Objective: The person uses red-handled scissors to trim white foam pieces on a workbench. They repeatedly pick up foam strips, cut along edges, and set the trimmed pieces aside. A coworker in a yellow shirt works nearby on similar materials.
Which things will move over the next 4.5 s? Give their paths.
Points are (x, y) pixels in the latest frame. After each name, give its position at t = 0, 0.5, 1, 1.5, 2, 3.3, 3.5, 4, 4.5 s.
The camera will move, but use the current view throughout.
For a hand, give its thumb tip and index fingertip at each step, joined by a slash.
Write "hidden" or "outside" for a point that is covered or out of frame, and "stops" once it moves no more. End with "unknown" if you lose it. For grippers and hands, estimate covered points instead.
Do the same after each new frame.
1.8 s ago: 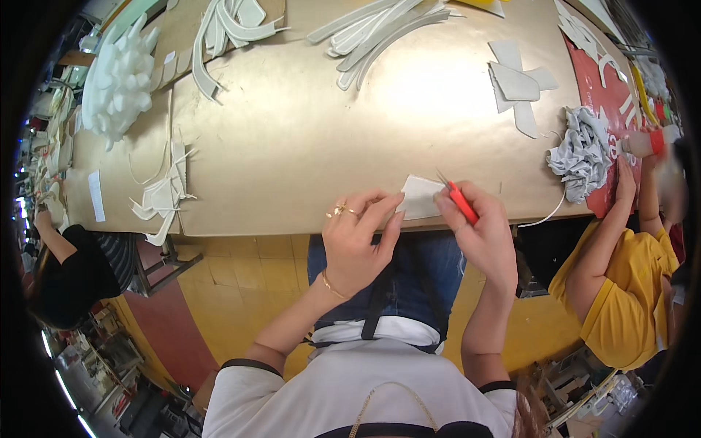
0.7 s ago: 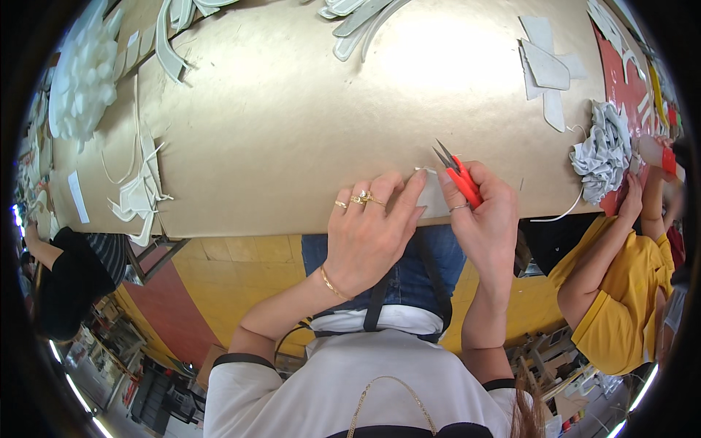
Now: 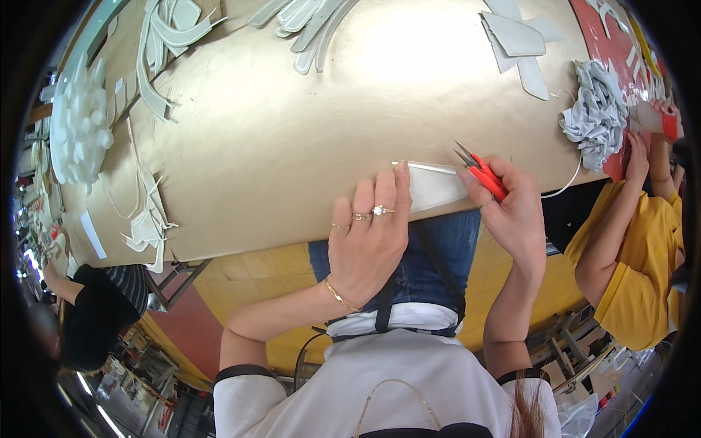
red-handled thread scissors: (484, 176) (478, 174) (469, 173) (497, 207) (490, 205) (465, 172) (463, 171) (460, 168) (475, 168)
white tapered foam piece: (432, 186) (435, 187) (417, 184) (428, 187) stops
long thin white tape strip: (433, 168) (433, 170) (416, 166) (432, 201) (433, 205) (417, 163) (415, 163) (421, 163) (425, 162)
left hand: (390, 203)/(397, 165) (411, 217)/(425, 175) (430, 231)/(424, 192) (408, 231)/(401, 186) (396, 204)/(392, 202) (385, 165)/(377, 169) (377, 164)/(369, 152) (425, 218)/(418, 172) (435, 220)/(416, 169)
right hand: (465, 176)/(477, 182) (463, 175)/(477, 182) (447, 178)/(453, 174) (464, 204)/(468, 207) (464, 204)/(470, 205) (450, 172)/(464, 185) (450, 171)/(465, 183) (449, 171)/(460, 176) (455, 171)/(463, 174)

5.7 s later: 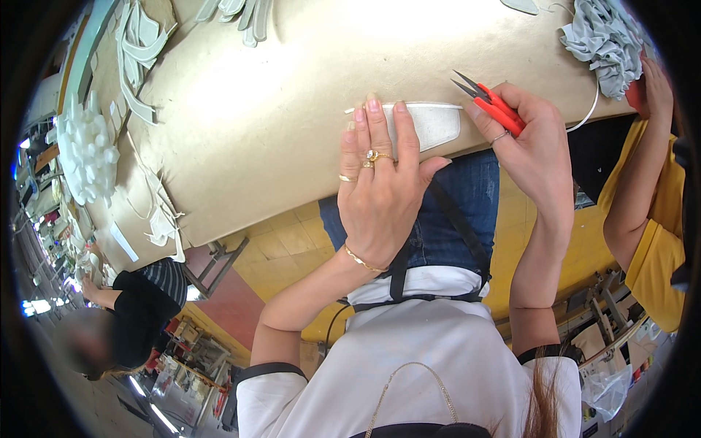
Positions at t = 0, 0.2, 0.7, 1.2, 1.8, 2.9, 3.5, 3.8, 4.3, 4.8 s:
red-handled thread scissors: (495, 108) (494, 107) (491, 109) (472, 159) (453, 170) (441, 181) (518, 177) (549, 80) (412, 30) (367, 56)
white tapered foam piece: (423, 126) (417, 126) (420, 125) (433, 130) (431, 130) (436, 129) (417, 168) (390, 132) (362, 121) (366, 130)
long thin white tape strip: (435, 105) (441, 105) (423, 102) (456, 116) (454, 117) (450, 121) (479, 149) (525, 184) (355, 58) (344, 86)
left hand: (443, 157)/(396, 104) (447, 159)/(422, 105) (445, 163)/(445, 105) (402, 133)/(439, 104) (409, 132)/(437, 108) (428, 120)/(461, 104) (432, 114)/(416, 103) (354, 89)/(331, 90) (337, 117)/(328, 87) (351, 132)/(334, 103)
right hand: (471, 105)/(493, 116) (472, 107)/(491, 115) (474, 114)/(485, 107) (464, 156)/(465, 129) (453, 161)/(455, 132) (444, 181)/(453, 128) (495, 168)/(506, 157) (517, 72)/(554, 104) (369, 39)/(410, 60) (343, 68)/(398, 90)

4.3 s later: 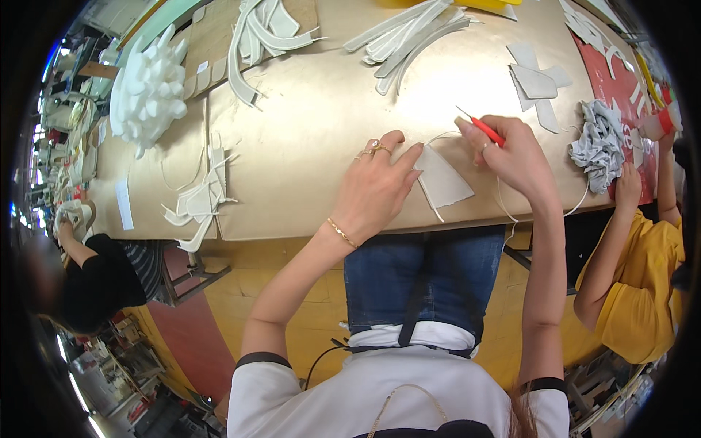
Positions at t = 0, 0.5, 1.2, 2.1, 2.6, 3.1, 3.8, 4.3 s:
red-handled thread scissors: (485, 129) (451, 137) (464, 181) (463, 177) (465, 181) (484, 204) (460, 184) (488, 207)
white tapered foam piece: (441, 180) (445, 189) (440, 193) (440, 192) (438, 189) (439, 208) stops
long thin white tape strip: (442, 136) (428, 153) (434, 165) (433, 163) (440, 166) (447, 190) (437, 180) (450, 192)
left hand: (413, 173)/(417, 149) (420, 187)/(419, 162) (420, 189)/(418, 161) (421, 189)/(420, 159) (416, 186)/(421, 158) (426, 233)/(436, 197) (433, 236)/(438, 200) (440, 246)/(436, 189)
right hand: (460, 126)/(474, 149) (434, 139)/(462, 167) (451, 183)/(461, 193) (452, 178)/(463, 189) (458, 183)/(468, 195) (469, 203)/(485, 217) (447, 184)/(462, 199) (473, 208)/(484, 219)

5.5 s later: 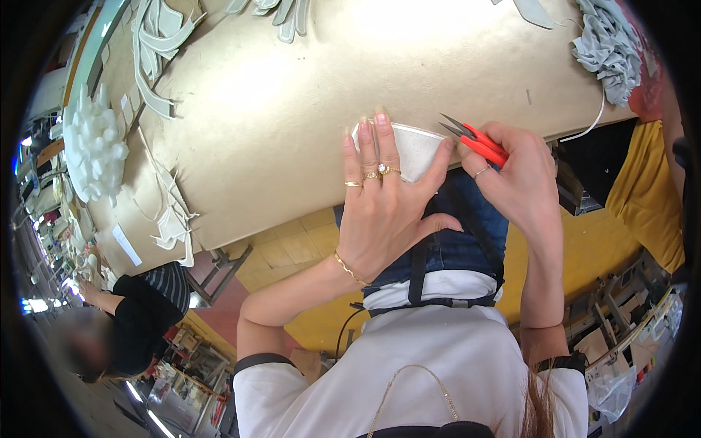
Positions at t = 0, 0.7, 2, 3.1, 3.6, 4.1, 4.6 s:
red-handled thread scissors: (479, 143) (578, 165) (413, 77) (475, 74) (450, 64) (471, 69) (546, 148)
white tapered foam piece: (407, 149) (415, 154) (378, 132) (240, 101) stops
long thin white tape strip: (422, 131) (507, 147) (491, 90) hidden (545, 143) (552, 139) (479, 132)
left hand: (451, 223)/(448, 142) (411, 146)/(398, 129) (362, 113)/(365, 112) (262, 98)/(210, 81) (386, 115)/(380, 95) (415, 116)/(410, 101) (491, 143)/(487, 124)
right hand: (470, 154)/(483, 153) (558, 154)/(576, 183) (414, 94)/(420, 66) (468, 82)/(482, 55) (452, 73)/(457, 56) (464, 78)/(473, 62) (532, 142)/(550, 125)

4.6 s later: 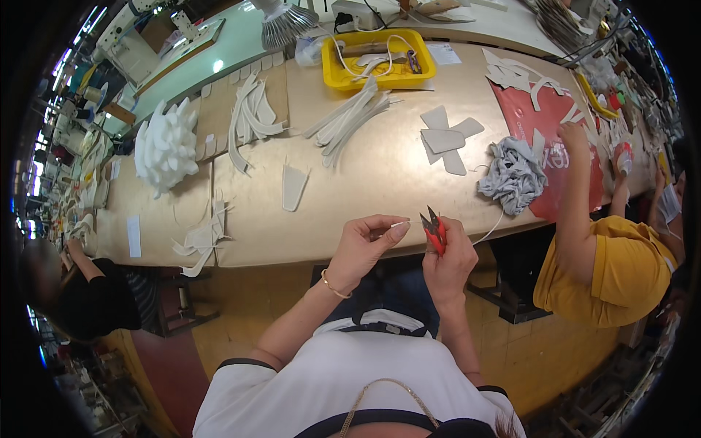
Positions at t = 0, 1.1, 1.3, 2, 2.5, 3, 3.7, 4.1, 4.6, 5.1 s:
red-handled thread scissors: (435, 233) (474, 268) (489, 272) (491, 266) (431, 178) (536, 266) (407, 239) (406, 229) (406, 217) (405, 216)
white tapered foam piece: (442, 140) (442, 140) (442, 140) (442, 140) (440, 138) (396, 232) (383, 222) stops
long thin white tape strip: (400, 224) (449, 269) (468, 266) (467, 261) (454, 230) (477, 262) (386, 239) (385, 231) (382, 217) (380, 216)
left hand: (402, 227)/(406, 223) (451, 261)/(452, 258) (471, 263)/(473, 261) (453, 186)/(450, 182) (432, 136)/(428, 134) (381, 249)/(386, 235) (377, 255)/(377, 238) (377, 239)/(375, 233) (368, 220)/(364, 217) (367, 219)/(362, 212)
right hand: (429, 232)/(435, 220) (449, 273)/(448, 265) (464, 272)/(464, 265) (471, 268)/(469, 264) (439, 188)/(440, 178) (519, 271)/(525, 269) (392, 248)/(396, 246) (390, 237)/(398, 236) (396, 222)/(406, 224) (397, 220)/(407, 224)

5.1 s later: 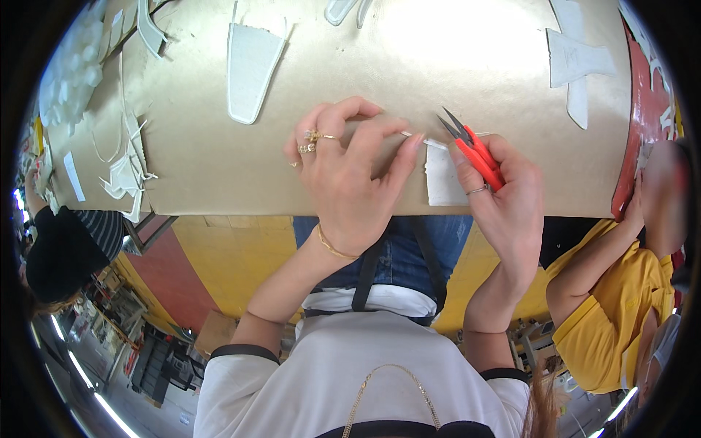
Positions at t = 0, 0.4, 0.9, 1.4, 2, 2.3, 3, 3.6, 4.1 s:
red-handled thread scissors: (475, 154) (469, 152) (505, 162) (528, 186) (522, 185) (519, 184) (523, 186) (520, 189) (513, 189)
white tapered foam piece: (449, 178) (451, 177) (464, 178) (469, 183) (455, 178) (450, 175) (458, 179) (466, 182) (464, 182)
long thin white tape strip: (433, 142) (436, 143) (453, 150) (472, 161) (478, 165) stops
left hand: (405, 141)/(400, 129) (440, 209)/(431, 166) (459, 220)/(428, 163) (470, 219)/(428, 145) (461, 214)/(455, 153) (450, 217)/(463, 156) (437, 222)/(462, 163) (463, 228)/(455, 155) (461, 222)/(459, 157)
right hand: (461, 159)/(474, 168) (456, 156)/(470, 167) (482, 170)/(486, 164) (509, 182)/(516, 186) (504, 185)/(512, 187) (503, 183)/(510, 184) (506, 185)/(513, 188) (508, 187)/(515, 189) (501, 186)/(512, 182)

